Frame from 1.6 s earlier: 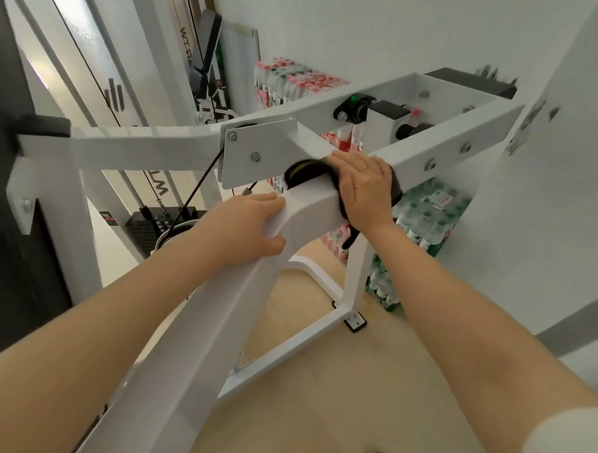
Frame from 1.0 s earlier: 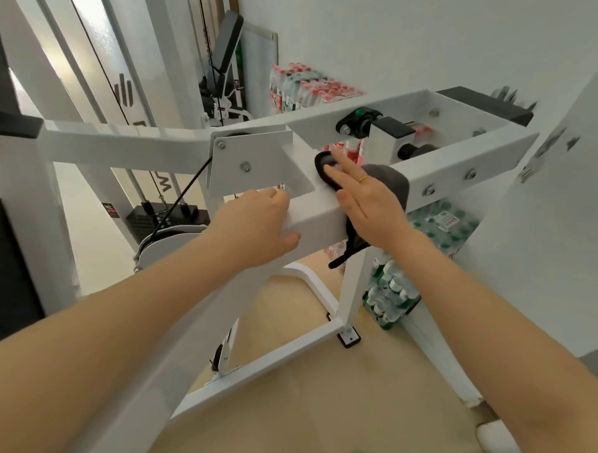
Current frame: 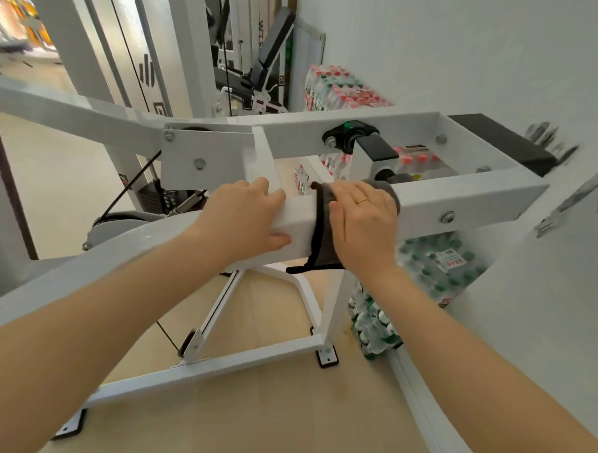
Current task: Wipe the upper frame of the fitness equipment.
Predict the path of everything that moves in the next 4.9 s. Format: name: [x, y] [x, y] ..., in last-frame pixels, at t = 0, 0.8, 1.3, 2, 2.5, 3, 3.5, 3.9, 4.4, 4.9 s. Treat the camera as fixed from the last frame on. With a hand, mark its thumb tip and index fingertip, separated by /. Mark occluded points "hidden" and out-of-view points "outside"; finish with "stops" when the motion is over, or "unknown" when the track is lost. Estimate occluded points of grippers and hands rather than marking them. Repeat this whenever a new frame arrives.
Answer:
dark gray and yellow cleaning cloth: [340, 219] [369, 207] [474, 207] [517, 194] [479, 155] [453, 135] [460, 139] [466, 138] [476, 143] [479, 145]
left hand: [291, 227]/[276, 195] [326, 226]/[318, 183] [394, 223]/[394, 182] [493, 184]/[468, 175] [450, 151]/[444, 148] [410, 138]/[415, 107] [411, 149]/[415, 130] [409, 148]/[410, 134] [408, 148]/[405, 142] [412, 145]/[404, 143]
right hand: [334, 196]/[333, 185] [358, 206]/[362, 188] [492, 179]/[495, 164] [518, 169]/[497, 160] [472, 132]/[465, 140] [447, 140]/[422, 131] [454, 154]/[434, 152] [454, 152]/[444, 164] [462, 159]/[464, 173] [476, 154]/[463, 165]

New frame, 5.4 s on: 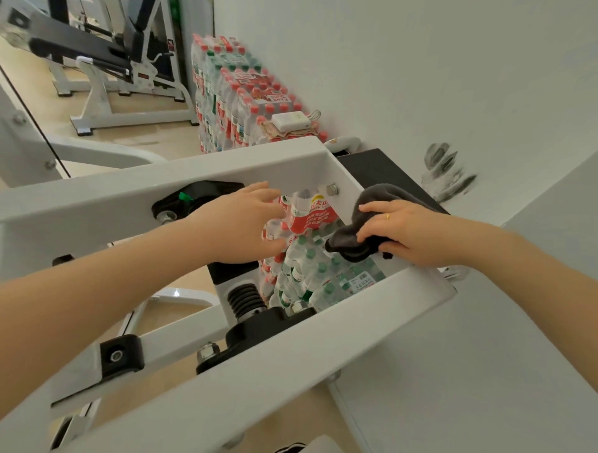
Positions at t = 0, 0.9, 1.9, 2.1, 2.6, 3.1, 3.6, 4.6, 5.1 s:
dark gray and yellow cleaning cloth: [369, 219] [258, 245] [208, 261] [218, 276] [218, 237] [226, 233] [370, 234] [442, 336] [515, 328]
left hand: [291, 234]/[295, 206] [231, 279]/[229, 210] [116, 246]/[150, 189] [105, 263]/[143, 206] [162, 278]/[186, 209] [207, 277]/[235, 229] [331, 325]/[347, 280] [477, 319]/[464, 309] [512, 322]/[504, 302]
right hand: [370, 241]/[347, 236] [256, 216]/[257, 198] [196, 296]/[210, 306] [198, 309]/[218, 314] [211, 274]/[226, 212] [233, 270]/[229, 224] [388, 228]/[360, 235] [474, 324]/[471, 326] [520, 302]/[498, 303]

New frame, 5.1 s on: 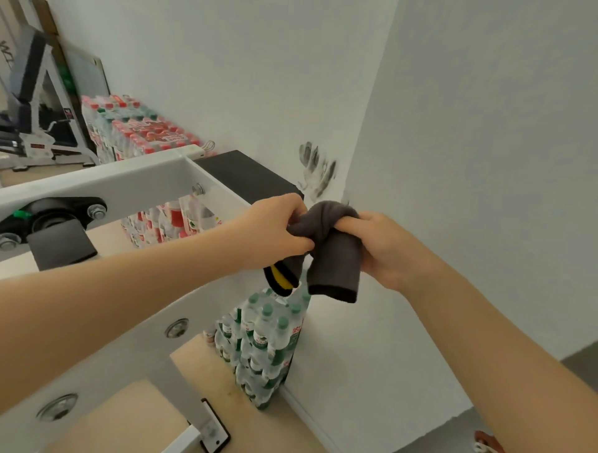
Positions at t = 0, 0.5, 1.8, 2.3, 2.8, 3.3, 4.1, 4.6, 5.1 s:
dark gray and yellow cleaning cloth: [325, 245] [329, 216] [249, 235] [256, 235] [248, 251] [242, 248] [191, 291] [239, 275] [136, 340]
left hand: [314, 237]/[307, 225] [275, 245]/[305, 217] [215, 284]/[177, 255] [204, 293]/[172, 253] [209, 297]/[220, 260] [187, 319]/[168, 245] [141, 344]/[136, 283] [100, 381]/[110, 314] outside
right hand: [325, 224]/[315, 231] [343, 190]/[342, 186] [248, 255]/[256, 233] [256, 274]/[244, 244] [235, 236]/[220, 209] [207, 279]/[205, 244] [145, 319]/[162, 267] [190, 288]/[231, 249] [96, 379]/[108, 317]

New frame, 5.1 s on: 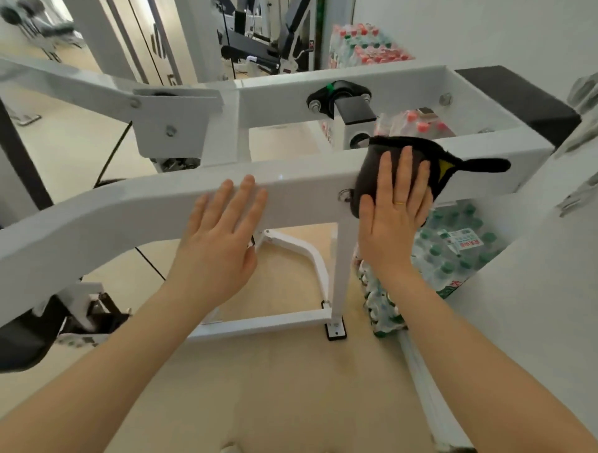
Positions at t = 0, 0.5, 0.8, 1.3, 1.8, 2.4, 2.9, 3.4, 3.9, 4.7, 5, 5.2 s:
dark gray and yellow cleaning cloth: [400, 176] [189, 193] [269, 176] [218, 135] [238, 130] [239, 152] [237, 153] [208, 134] [204, 138] [221, 9] [201, 81] [185, 79]
left hand: [245, 242]/[254, 189] [120, 254]/[120, 198] [122, 237]/[137, 202] [181, 143]/[195, 136] [216, 171]/[221, 118] [214, 173]/[220, 116] [213, 167]/[219, 114] [174, 191]/[168, 184] [173, 189]/[165, 184] [140, 113]/[132, 81] [142, 110]/[131, 88] [144, 113]/[119, 93]
right hand: [368, 189]/[390, 153] [152, 216]/[156, 179] [233, 177]/[261, 150] [211, 126]/[219, 116] [224, 119]/[242, 112] [220, 136]/[244, 143] [220, 151]/[241, 153] [177, 157]/[204, 172] [192, 149]/[188, 159] outside [170, 76]/[173, 87] [140, 77]/[141, 82]

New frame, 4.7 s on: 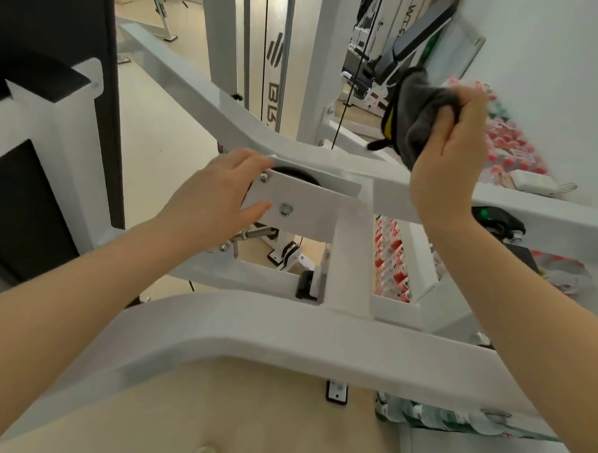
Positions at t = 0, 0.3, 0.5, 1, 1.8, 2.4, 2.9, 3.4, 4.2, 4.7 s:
dark gray and yellow cleaning cloth: [419, 117] [345, 170] [328, 164] [291, 178] [388, 196] [481, 302] [524, 282] outside [449, 359] [435, 337]
left hand: [269, 198]/[272, 155] [265, 181]/[261, 149] [266, 183]/[248, 153] [218, 180]/[232, 159] [291, 223]/[319, 224] [441, 381]/[460, 331] [454, 378]/[464, 327] outside [416, 348]/[430, 335] [415, 337]/[428, 324]
right hand: [440, 108]/[427, 105] [311, 155]/[307, 161] [280, 146]/[275, 147] [295, 212]/[284, 218] [397, 220]/[380, 207] [452, 291]/[445, 290] [506, 237]/[479, 233] outside [469, 364]/[469, 351] [447, 337]/[461, 323]

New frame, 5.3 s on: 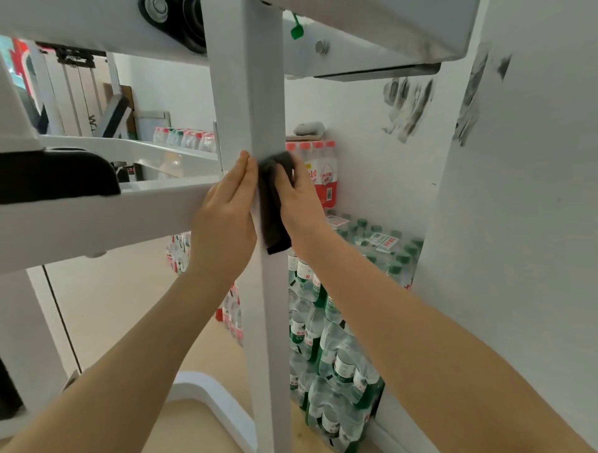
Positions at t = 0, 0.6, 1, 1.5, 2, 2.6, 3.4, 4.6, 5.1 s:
dark gray and yellow cleaning cloth: [275, 200] [280, 221] [235, 126] [232, 104] [244, 149] [263, 167] [275, 249] [278, 369] [280, 363]
left hand: [236, 199]/[246, 159] [233, 200]/[248, 159] [204, 221]/[190, 189] [204, 223]/[188, 198] [204, 222]/[190, 194] [228, 266]/[232, 224] [266, 302]/[253, 276] [254, 314]/[251, 289] [254, 371]/[254, 351]
right hand: [273, 166]/[270, 155] [281, 206]/[282, 186] [225, 146]/[224, 124] [220, 118]/[234, 118] [232, 160]/[231, 142] [250, 180]/[283, 145] [281, 225]/[276, 204] [270, 357]/[275, 327] [273, 355]/[278, 321]

